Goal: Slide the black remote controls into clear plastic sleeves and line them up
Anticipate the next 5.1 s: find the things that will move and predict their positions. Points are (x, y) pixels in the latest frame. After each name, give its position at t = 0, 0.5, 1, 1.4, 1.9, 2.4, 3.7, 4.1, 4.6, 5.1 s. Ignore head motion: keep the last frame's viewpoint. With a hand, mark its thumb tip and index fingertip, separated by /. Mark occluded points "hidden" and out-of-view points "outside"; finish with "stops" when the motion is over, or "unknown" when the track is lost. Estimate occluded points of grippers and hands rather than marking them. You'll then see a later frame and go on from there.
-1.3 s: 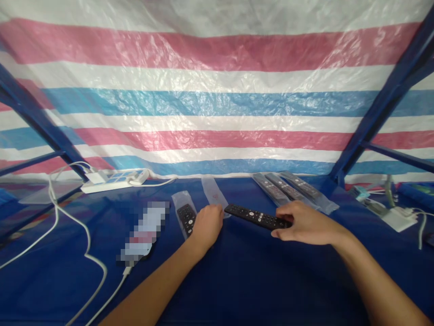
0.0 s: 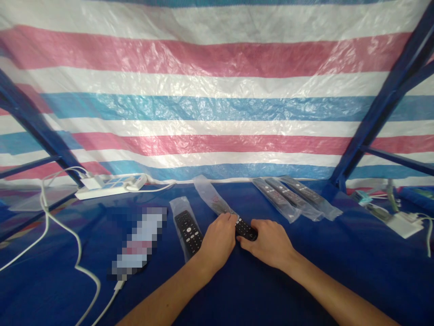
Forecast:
black remote control: (237, 224) (237, 230) (235, 229) (232, 224) (231, 217) (228, 214) (260, 201) stops
clear plastic sleeve: (213, 198) (219, 201) (217, 201) (220, 205) (230, 215) (229, 216) (262, 204) stops
black remote control: (190, 233) (190, 233) (190, 233) (190, 233) (190, 233) (190, 233) (180, 242) (223, 219) (232, 215) (233, 218)
clear plastic sleeve: (185, 226) (185, 226) (185, 226) (185, 226) (185, 226) (185, 226) (177, 232) (186, 231) (196, 226) (196, 222)
left hand: (231, 223)/(236, 225) (227, 220)/(232, 225) (226, 220)/(232, 226) (227, 224)/(234, 230) (246, 242)/(256, 248) (246, 270)/(254, 258) (185, 266)/(192, 265) (187, 258)/(194, 259) (184, 254)/(198, 252) (189, 251)/(199, 249)
right hand: (240, 235)/(252, 238) (246, 254)/(251, 247) (244, 249)/(256, 247) (241, 244)/(256, 245) (249, 228)/(255, 235) (229, 226)/(246, 225) (195, 257)/(208, 250) (238, 230)/(247, 228) (242, 229)/(252, 229) (244, 230)/(253, 231)

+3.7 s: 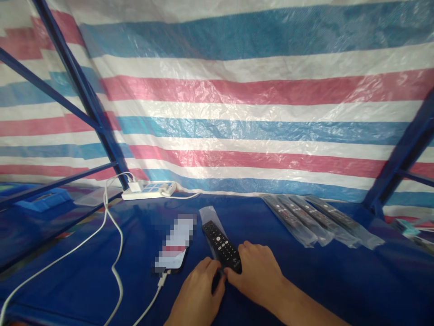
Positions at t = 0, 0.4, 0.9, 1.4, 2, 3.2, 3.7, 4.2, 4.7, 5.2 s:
black remote control: (222, 246) (258, 230) (265, 228) (266, 230) (270, 239) (262, 248) (252, 241) (252, 244) (248, 235) (246, 232)
clear plastic sleeve: (216, 237) (224, 237) (234, 233) (232, 230) (212, 211) (216, 214) (224, 218) (229, 218) (242, 227) (248, 235)
left hand: (217, 273)/(223, 274) (220, 265)/(224, 268) (218, 260)/(228, 262) (221, 258)/(228, 259) (225, 224)/(227, 230) (227, 233)/(232, 235) (241, 236)/(246, 241) (244, 237)/(249, 244) (256, 251)/(259, 262) (256, 252)/(255, 256)
right hand: (229, 265)/(238, 261) (267, 244)/(275, 244) (271, 244)/(281, 246) (273, 245)/(281, 248) (282, 255)/(297, 262) (273, 264)/(283, 266) (256, 262)/(266, 260) (261, 268)/(272, 263) (257, 257)/(273, 262) (275, 269)/(271, 260)

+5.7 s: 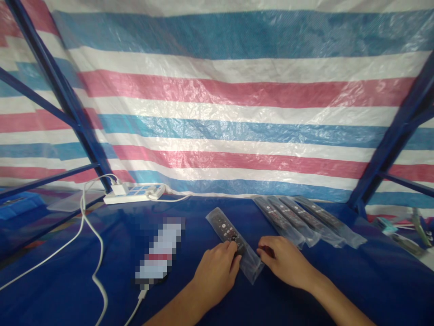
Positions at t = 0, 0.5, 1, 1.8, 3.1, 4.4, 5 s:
black remote control: (231, 236) (232, 237) (234, 239) (250, 226) (255, 224) (226, 245) (232, 246)
clear plastic sleeve: (235, 243) (235, 241) (236, 243) (252, 230) (256, 228) (227, 246) (232, 246)
left hand: (237, 255)/(237, 257) (233, 245)/(233, 250) (214, 210)/(214, 216) (231, 210)/(227, 209) (230, 223)/(228, 224) (206, 210)/(210, 212) (216, 192)/(214, 202)
right hand: (261, 247)/(264, 259) (260, 246)/(262, 254) (251, 253)/(256, 261) (256, 236)/(263, 237) (259, 233)/(268, 238) (249, 241)/(259, 257) (249, 242)/(260, 259)

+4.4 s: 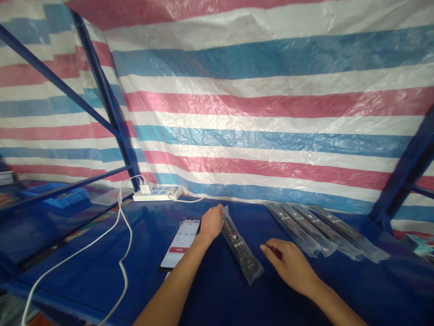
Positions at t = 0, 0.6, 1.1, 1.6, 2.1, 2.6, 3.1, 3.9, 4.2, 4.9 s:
black remote control: (291, 226) (291, 226) (291, 226) (291, 226) (291, 226) (291, 226) (281, 233) (262, 245) (261, 241) (267, 241)
clear plastic sleeve: (293, 229) (293, 229) (293, 229) (293, 229) (293, 229) (293, 229) (282, 236) (264, 249) (264, 244) (266, 236)
black remote control: (239, 246) (249, 247) (247, 253) (251, 248) (252, 234) (227, 255) (235, 260) stops
clear plastic sleeve: (240, 246) (249, 243) (239, 228) (219, 196) (232, 251) (223, 247) (228, 251) stops
left hand: (221, 212)/(224, 215) (233, 195)/(230, 203) (225, 182)/(224, 190) (205, 160)/(205, 167) (215, 217)/(212, 222) (212, 218)/(213, 223) (226, 223)/(226, 225) (242, 216)/(241, 221) (238, 213)/(240, 210) (248, 192)/(248, 195)
right hand: (262, 243)/(272, 260) (262, 244)/(273, 261) (248, 280)/(260, 274) (256, 268)/(264, 271) (255, 256)/(265, 263) (231, 275)/(241, 274) unknown

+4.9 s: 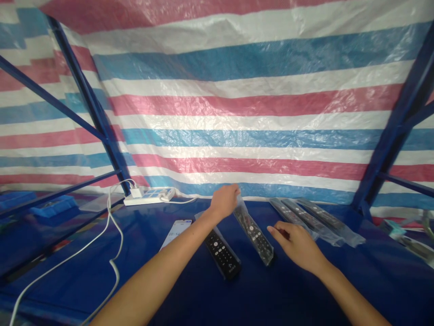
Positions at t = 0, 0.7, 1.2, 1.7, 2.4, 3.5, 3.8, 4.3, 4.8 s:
black remote control: (256, 235) (256, 235) (259, 232) (266, 219) (240, 242) (244, 247) stops
clear plastic sleeve: (253, 231) (247, 214) (235, 176) (243, 239) (234, 236) stops
black remote control: (292, 217) (292, 217) (292, 217) (292, 217) (292, 217) (262, 230) (265, 235) (265, 236) (267, 226)
clear plastic sleeve: (294, 219) (294, 219) (294, 219) (294, 219) (294, 219) (264, 233) (268, 239) (268, 238) (267, 221)
left hand: (236, 189)/(237, 192) (237, 173)/(236, 178) (225, 145)/(226, 150) (228, 204)/(227, 210) (220, 210)/(220, 213) (245, 208)/(244, 210) (244, 210)/(246, 210) (247, 208)/(247, 211) (252, 179)/(253, 182)
right hand: (268, 226)/(280, 243) (261, 256)/(271, 253) (267, 249)/(275, 254) (271, 235)/(279, 243) (247, 257)/(255, 261) (267, 247)/(278, 258) (273, 231)/(285, 245) (276, 228)/(286, 243) (277, 224)/(288, 236)

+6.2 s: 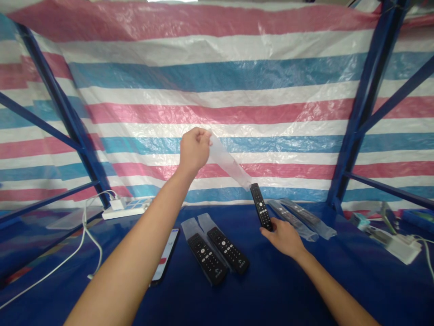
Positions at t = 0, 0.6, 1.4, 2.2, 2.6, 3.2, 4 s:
black remote control: (262, 207) (248, 226) (243, 242) stops
clear plastic sleeve: (229, 163) (237, 233) stops
black remote control: (291, 219) (291, 219) (286, 217) (258, 229) (261, 232) (263, 231) (260, 218)
clear plastic sleeve: (294, 222) (294, 222) (287, 219) (260, 232) (264, 235) (265, 232) (256, 201)
left hand: (210, 136)/(213, 142) (220, 209)/(221, 212) (224, 206)/(224, 207) (241, 210)/(239, 210) (239, 212)/(240, 211) (240, 206)/(245, 203) (249, 168)/(248, 173)
right hand: (263, 227)/(268, 231) (258, 244)/(265, 249) (291, 226)/(300, 230) (269, 246)/(276, 254) (269, 225)/(280, 238) (271, 223)/(281, 236) (262, 242)/(269, 239)

